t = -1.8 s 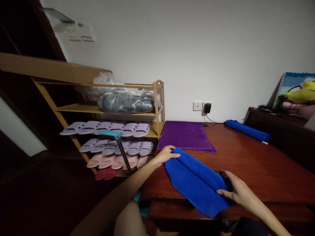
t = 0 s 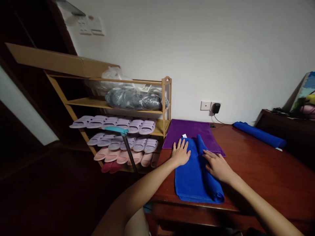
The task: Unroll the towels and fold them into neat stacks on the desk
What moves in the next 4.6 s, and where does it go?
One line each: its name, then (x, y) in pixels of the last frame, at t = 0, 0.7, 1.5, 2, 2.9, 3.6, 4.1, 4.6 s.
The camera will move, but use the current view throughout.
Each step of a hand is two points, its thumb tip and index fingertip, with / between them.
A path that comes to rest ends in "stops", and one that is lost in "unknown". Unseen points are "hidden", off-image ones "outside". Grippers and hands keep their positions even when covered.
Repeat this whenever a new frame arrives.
blue towel: (196, 169) (200, 169) (207, 167) (207, 170) (206, 169) (212, 169) (215, 168) (209, 170)
right hand: (208, 165)/(202, 157) (215, 168)/(211, 158) (227, 167)/(226, 158) (230, 171)/(227, 157) (234, 183)/(235, 169) (185, 181)/(183, 182) (189, 181)/(190, 186) (223, 161)/(223, 166)

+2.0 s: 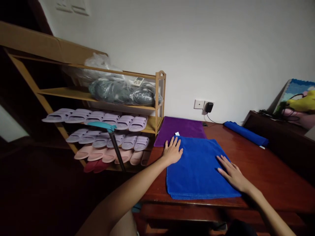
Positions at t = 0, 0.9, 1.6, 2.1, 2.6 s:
blue towel: (198, 167) (197, 166) (203, 167) (206, 166) (200, 168)
left hand: (182, 149)/(180, 140) (175, 143)/(173, 137) (173, 139)/(173, 135) (173, 136)/(174, 134) (180, 145)/(183, 145)
right hand: (220, 168)/(218, 155) (223, 180)/(224, 166) (176, 180)/(174, 181) (181, 179)/(181, 185) (214, 159)/(214, 164)

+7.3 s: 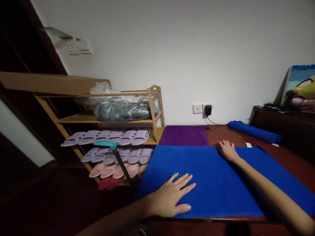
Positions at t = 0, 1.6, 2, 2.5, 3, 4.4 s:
right hand: (218, 147)/(218, 147) (289, 185)/(285, 172) (206, 167)/(204, 154) (209, 205)/(202, 180) (245, 150)/(249, 146) (299, 193)/(295, 182)

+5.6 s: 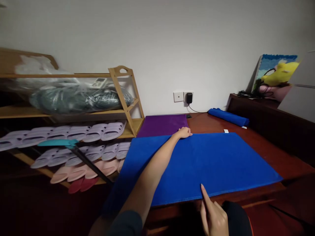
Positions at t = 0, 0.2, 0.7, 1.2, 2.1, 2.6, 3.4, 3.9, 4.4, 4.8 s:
blue towel: (192, 165) (194, 165) (188, 163) (189, 155) (184, 132) (175, 133) (168, 136) (159, 171) (171, 176) (174, 174)
left hand: (192, 135)/(189, 136) (191, 131)/(189, 133) (186, 116)/(181, 120) (159, 94)/(157, 98) (125, 80)/(124, 86) (118, 84)/(118, 89) (83, 75)/(90, 90) (20, 86)/(50, 101) (126, 123)/(128, 130) (145, 132)/(140, 139)
right hand: (204, 204)/(204, 187) (204, 203)/(204, 191) (212, 212)/(212, 200) (252, 139)/(255, 127) (252, 84)/(252, 80) (236, 87)/(235, 88) (252, 85)/(247, 89) (271, 94)/(266, 94) (210, 119)/(211, 123) (194, 129)/(197, 134)

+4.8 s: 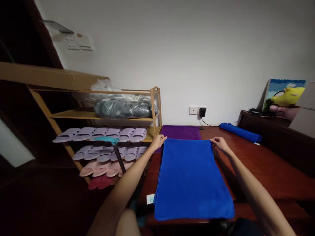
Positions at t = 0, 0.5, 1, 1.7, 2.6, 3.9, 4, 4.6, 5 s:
blue towel: (191, 176) (189, 169) (189, 170) (188, 166) (188, 166) (188, 169) (188, 170) (190, 176) (193, 185)
purple towel: (181, 133) (181, 133) (181, 133) (181, 133) (181, 133) (181, 133) (181, 133) (181, 134) (184, 140)
left hand: (169, 136)/(165, 142) (167, 133)/(166, 138) (177, 142)/(177, 136) (176, 183)/(180, 167) unknown
right hand: (209, 138)/(212, 143) (206, 135)/(208, 139) (194, 143)/(196, 138) (207, 186)/(202, 168) (222, 197)/(210, 188) (203, 147)/(202, 141) (197, 145)/(197, 140) (196, 150)/(197, 143) (203, 161)/(202, 152)

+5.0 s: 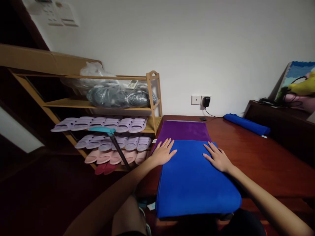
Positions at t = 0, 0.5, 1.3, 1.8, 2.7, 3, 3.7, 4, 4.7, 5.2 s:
blue towel: (193, 178) (197, 183) (199, 182) (197, 170) (191, 145) (189, 148) (188, 153) (187, 153) (187, 152) (184, 139)
purple towel: (185, 132) (184, 140) (151, 167) (151, 167) (151, 167) (151, 167) (151, 167) (151, 167) (157, 144) (159, 134)
left hand: (177, 151)/(174, 141) (175, 158)/(175, 151) (167, 149)/(163, 147) (156, 126)/(154, 124) (163, 104)/(161, 104) (168, 113)/(166, 114) (172, 124)/(170, 122) (181, 130)/(179, 126) (178, 171)/(181, 155) (177, 152)/(179, 141)
right hand: (205, 155)/(204, 144) (215, 163)/(211, 154) (234, 152)/(232, 149) (252, 134)/(251, 130) (226, 109)/(226, 109) (210, 115)/(212, 117) (204, 127)/(205, 126) (192, 132)/(194, 128) (196, 168)/(197, 152) (191, 150)/(192, 140)

